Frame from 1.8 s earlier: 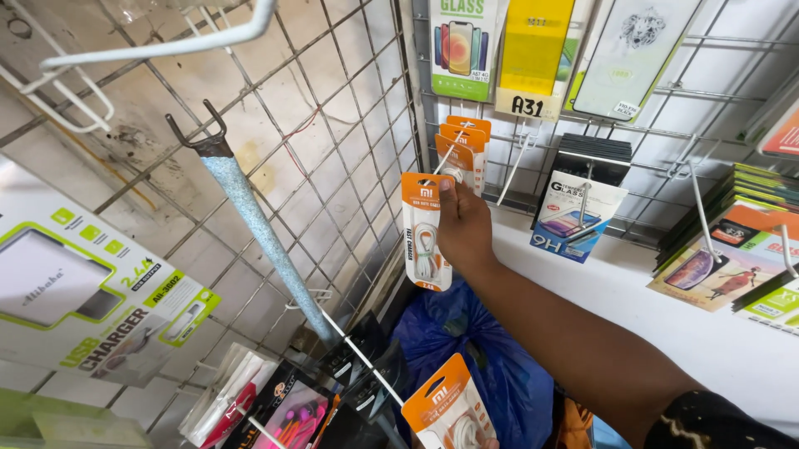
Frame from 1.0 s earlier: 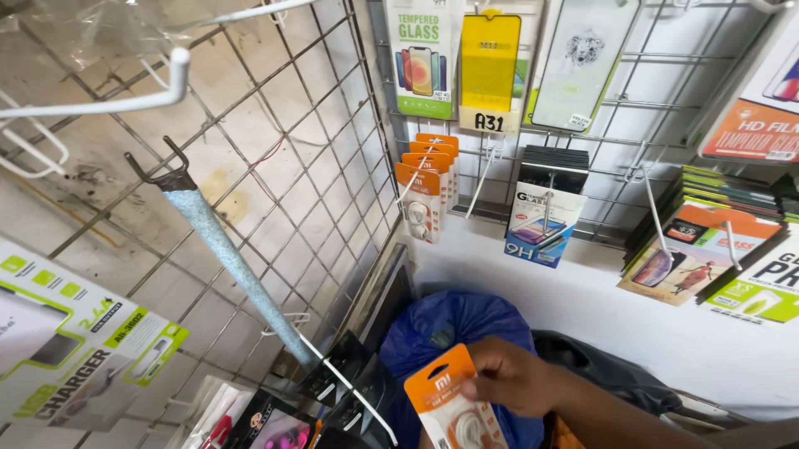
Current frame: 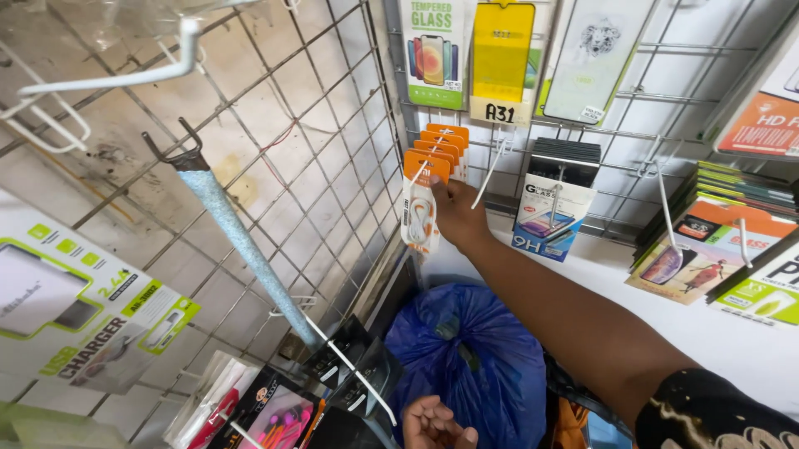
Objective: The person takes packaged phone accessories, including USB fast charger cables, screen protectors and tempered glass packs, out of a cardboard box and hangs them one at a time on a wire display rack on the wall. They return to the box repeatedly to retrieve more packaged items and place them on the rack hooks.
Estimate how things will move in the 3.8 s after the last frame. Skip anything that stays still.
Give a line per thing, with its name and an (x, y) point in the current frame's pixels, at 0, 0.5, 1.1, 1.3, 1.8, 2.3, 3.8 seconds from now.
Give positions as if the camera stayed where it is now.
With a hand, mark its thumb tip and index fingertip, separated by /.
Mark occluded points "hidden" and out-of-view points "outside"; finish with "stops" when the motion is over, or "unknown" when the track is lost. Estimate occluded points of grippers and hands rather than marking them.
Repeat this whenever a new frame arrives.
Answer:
left hand: (473, 422)/(435, 399) (494, 445)/(466, 413) outside outside outside unknown
right hand: (431, 180)/(434, 200) (474, 321)/(473, 328) outside outside unknown

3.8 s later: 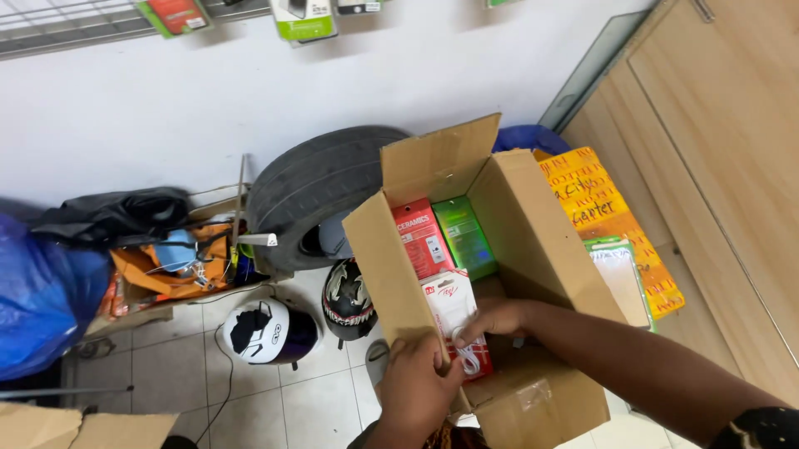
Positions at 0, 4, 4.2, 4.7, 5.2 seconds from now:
red and white itel cable pack: (454, 324) outside outside outside outside
left hand: (459, 362)/(432, 364) outside unknown
right hand: (460, 345)/(447, 339) outside outside outside outside

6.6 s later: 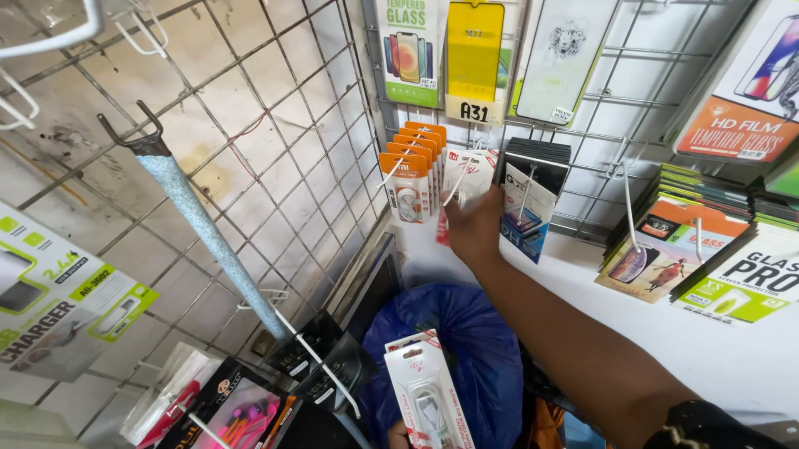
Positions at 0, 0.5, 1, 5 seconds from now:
red and white itel cable pack: (464, 190) (484, 171) (484, 171) hidden
red and white itel cable pack: hidden (444, 363) (469, 287) hidden
red and white itel cable pack: hidden (477, 423) (434, 384) hidden
right hand: (445, 200)/(478, 187) (449, 343)/(456, 318) (457, 272)/(480, 239) unknown

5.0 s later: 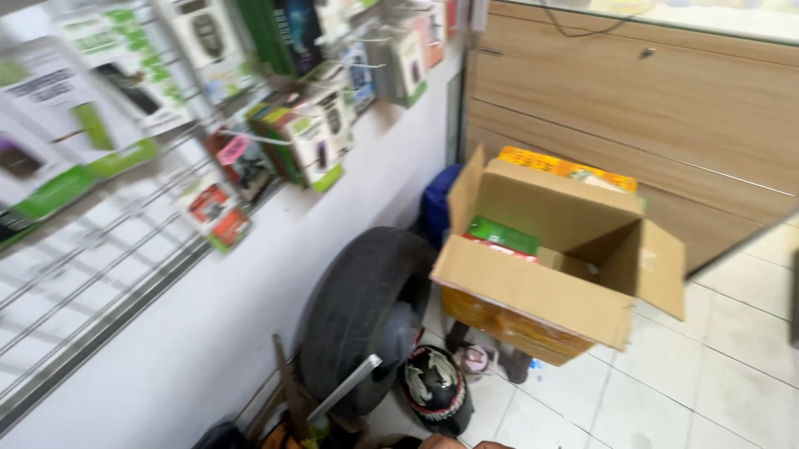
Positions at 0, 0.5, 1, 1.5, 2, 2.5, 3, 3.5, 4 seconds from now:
open cardboard box: (556, 256) (556, 256) (556, 256) (538, 253) (561, 237) (557, 241) (562, 231) (565, 230) (571, 221)
green holographic screen protector sleeve: (503, 237) (503, 237) (503, 237) (503, 237) (512, 226) (494, 232) (501, 232) (487, 242) (503, 234)

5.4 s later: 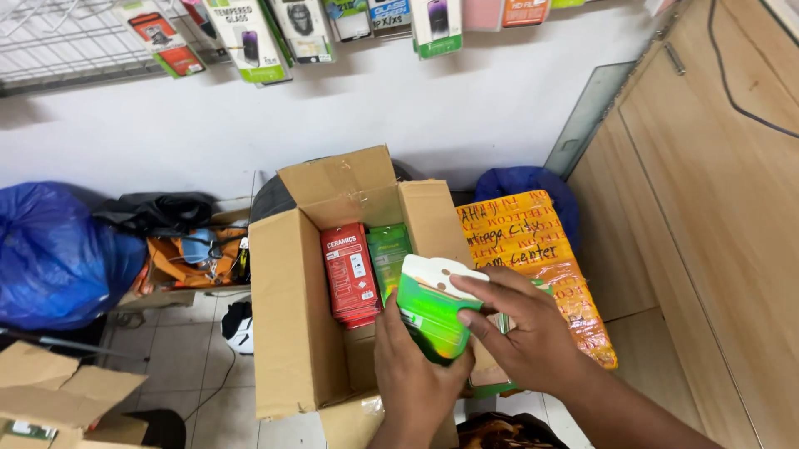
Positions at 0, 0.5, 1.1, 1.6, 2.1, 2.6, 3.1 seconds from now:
green holographic screen protector sleeve: (436, 308) (444, 312) (439, 311) (510, 354) (519, 354) (521, 233) (470, 241)
tan 9D screen protector: hidden hidden (480, 261) (605, 200) (502, 332) (522, 219) (468, 233)
left hand: (466, 337)/(396, 289) (448, 338)/(413, 292) (469, 346)/(397, 290) (498, 330)/(483, 267) (487, 310)/(460, 258) (474, 343)/(457, 296) (462, 348)/(451, 307)
right hand: (464, 321)/(457, 283) (475, 304)/(470, 290) (518, 245)/(495, 248) (628, 161)/(635, 153) (500, 289)/(511, 247) (538, 219)/(528, 212) (474, 213)/(496, 191)

